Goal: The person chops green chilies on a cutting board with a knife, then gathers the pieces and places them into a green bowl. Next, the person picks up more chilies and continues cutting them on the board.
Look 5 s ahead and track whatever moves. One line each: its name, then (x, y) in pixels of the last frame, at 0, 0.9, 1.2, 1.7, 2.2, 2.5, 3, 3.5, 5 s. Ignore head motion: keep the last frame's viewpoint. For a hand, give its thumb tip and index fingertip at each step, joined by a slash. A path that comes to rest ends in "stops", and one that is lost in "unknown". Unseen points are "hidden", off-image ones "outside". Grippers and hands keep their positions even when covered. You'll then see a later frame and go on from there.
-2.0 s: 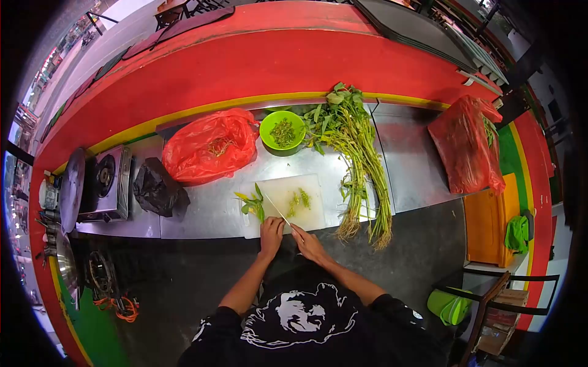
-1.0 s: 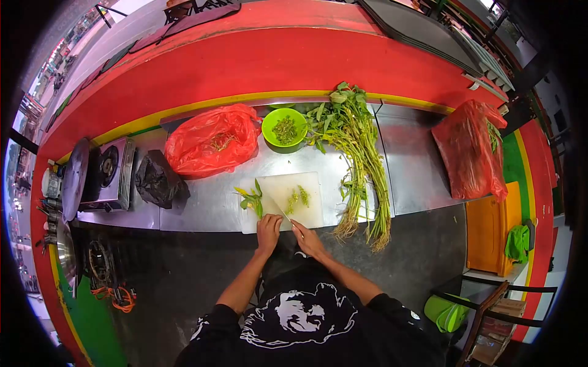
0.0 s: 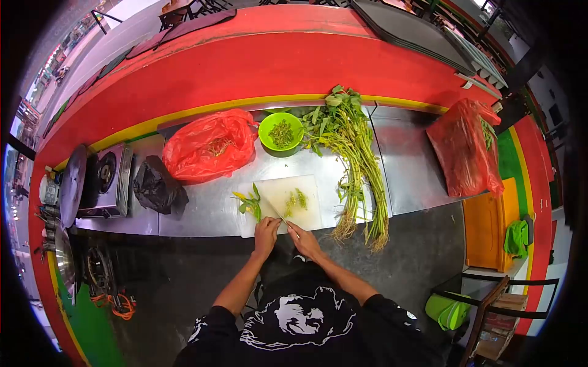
left hand: (279, 222)/(280, 218) (278, 221)/(278, 218) (277, 221)/(278, 218) (278, 219)/(275, 215) (276, 220)/(273, 214) (276, 220)/(274, 215) (279, 218)/(275, 215) (279, 218)/(276, 216) (257, 210)/(253, 209)

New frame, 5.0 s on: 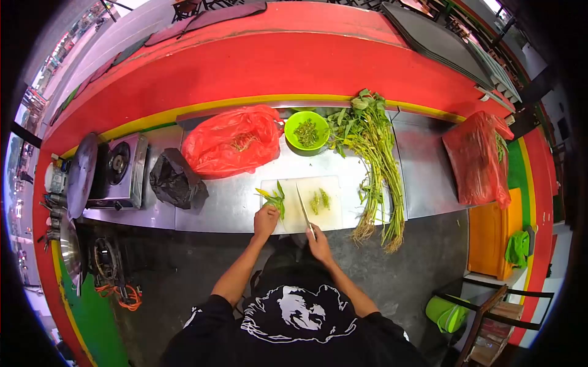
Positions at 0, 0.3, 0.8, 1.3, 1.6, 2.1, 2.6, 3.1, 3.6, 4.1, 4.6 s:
kitchen knife: (304, 210) (297, 211) (282, 204) (281, 202) (278, 201) (290, 202) (289, 193) (287, 201) (281, 198) stops
left hand: (280, 208)/(276, 207) (279, 208)/(275, 207) (271, 205)/(271, 204) (269, 203)/(269, 203) (277, 216)/(275, 217) stops
right hand: (307, 227)/(309, 220) (297, 230)/(301, 224) (283, 224)/(289, 223) (288, 222)/(294, 224) (288, 223)/(295, 224) (290, 221)/(292, 223) (288, 213)/(289, 216) (287, 217)/(290, 217) (282, 218)/(290, 216) (285, 215)/(290, 218) (285, 213)/(288, 214)

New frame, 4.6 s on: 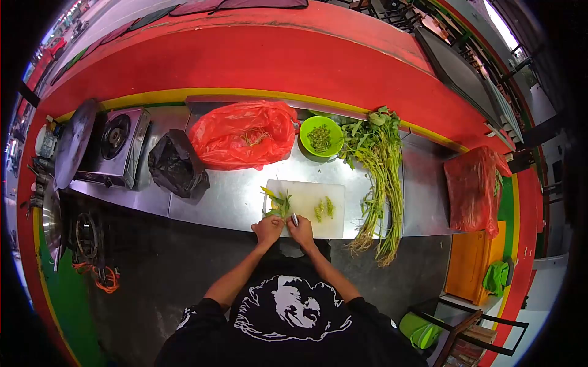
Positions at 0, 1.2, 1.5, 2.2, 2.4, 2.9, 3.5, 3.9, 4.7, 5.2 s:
kitchen knife: (286, 200) (296, 200) (305, 200) (298, 197) (298, 197) (296, 197) (299, 200) stops
left hand: (283, 219)/(280, 218) (284, 217)/(282, 218) (290, 215)/(288, 215) (278, 208)/(279, 203) (279, 211)/(281, 206) (275, 207)/(274, 204) (294, 220)/(292, 216) stops
right hand: (289, 216)/(291, 217) (291, 222)/(289, 220) (295, 221)/(296, 220) (292, 222)/(301, 220) (296, 220)/(302, 222) (298, 219)/(300, 220) stops

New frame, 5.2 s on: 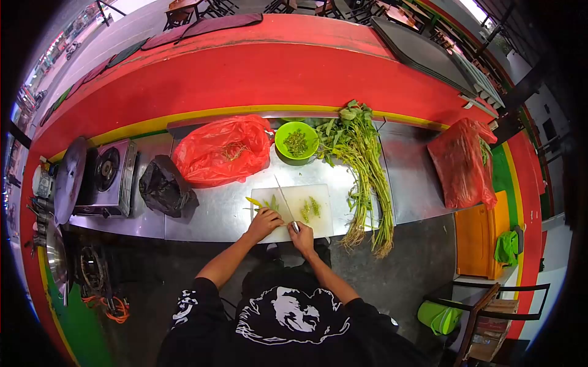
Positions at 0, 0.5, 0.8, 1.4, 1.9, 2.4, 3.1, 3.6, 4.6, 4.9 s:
left hand: (281, 224)/(281, 221) (260, 209)/(258, 202) (254, 210)/(254, 207) (253, 206)/(251, 203) (274, 217)/(275, 212) (276, 221)/(273, 214) (278, 226)/(279, 220) stops

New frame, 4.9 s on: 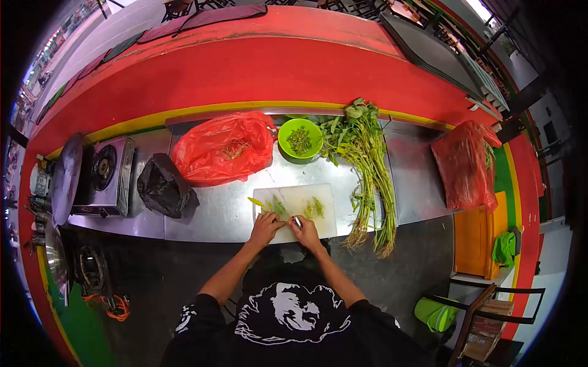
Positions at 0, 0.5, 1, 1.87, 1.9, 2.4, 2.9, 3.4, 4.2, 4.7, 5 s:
kitchen knife: (289, 206) (280, 204) (283, 202) (285, 201) (285, 201) (288, 202) (286, 202) (289, 204) (246, 201) (270, 172) (290, 187)
leafy green sprig: (276, 207) (274, 209) (276, 205) (276, 212) (276, 212) (278, 218) (276, 216) (271, 220) hidden hidden hidden
yellow leaf: (255, 202) (255, 202) (255, 202) (255, 202) (255, 202) (255, 202) (255, 202) (255, 202) (254, 203) (268, 193) (286, 199)
right hand: (290, 220)/(291, 219) (288, 224)/(293, 223) (289, 223)/(294, 222) (291, 221)/(292, 220) (290, 221)/(292, 219) (290, 221)/(292, 220) (289, 220)/(293, 220) (294, 223)/(297, 220) (259, 214)/(265, 212) (273, 196)/(274, 198) (295, 203)/(299, 204)

